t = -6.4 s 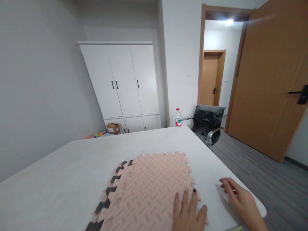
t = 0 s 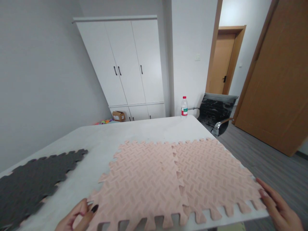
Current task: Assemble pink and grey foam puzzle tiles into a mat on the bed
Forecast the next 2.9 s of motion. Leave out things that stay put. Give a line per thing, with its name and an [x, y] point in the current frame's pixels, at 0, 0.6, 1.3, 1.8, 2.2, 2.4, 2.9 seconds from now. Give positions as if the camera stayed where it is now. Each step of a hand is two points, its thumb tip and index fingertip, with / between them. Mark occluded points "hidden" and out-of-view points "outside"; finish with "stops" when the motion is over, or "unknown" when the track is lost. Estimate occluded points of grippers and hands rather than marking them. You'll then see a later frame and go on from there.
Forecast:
pink foam puzzle tile: hidden hidden [142, 179] [139, 173] stops

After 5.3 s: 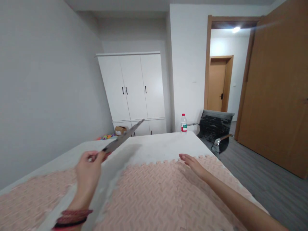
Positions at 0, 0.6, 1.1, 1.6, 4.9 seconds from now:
dark grey foam puzzle tile: [123, 137] [190, 145] [187, 146] stops
pink foam puzzle tile: [31, 199] [31, 199] [31, 199] [31, 199] [97, 146]
left hand: [104, 152]/[101, 155] [175, 156]/[175, 154] [176, 155]/[173, 155] [177, 158]/[179, 151] [79, 162]/[78, 167]
right hand: [184, 155]/[179, 154] [211, 147]/[213, 144] [206, 151]/[209, 149] [206, 152]/[207, 148] [202, 155]/[210, 154]

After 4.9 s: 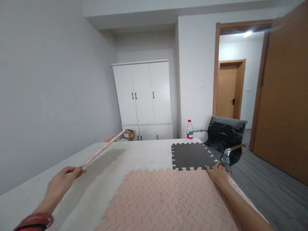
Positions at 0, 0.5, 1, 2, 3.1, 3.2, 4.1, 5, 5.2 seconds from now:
pink foam puzzle tile: [103, 150] [155, 156] stops
left hand: [87, 164]/[86, 167] [134, 168]/[134, 169] [132, 167]/[133, 169] [140, 165]/[143, 163] [148, 167]/[145, 160] [151, 167]/[145, 160] [161, 159]/[156, 153] [173, 147]/[172, 143] [174, 147]/[172, 143]
right hand: [208, 166]/[218, 166] [208, 166]/[217, 164] [207, 165]/[217, 163] [165, 164]/[168, 157] [161, 166]/[168, 159] [161, 166]/[168, 158] [190, 159]/[192, 153] [189, 155]/[191, 151] [189, 155]/[191, 150]

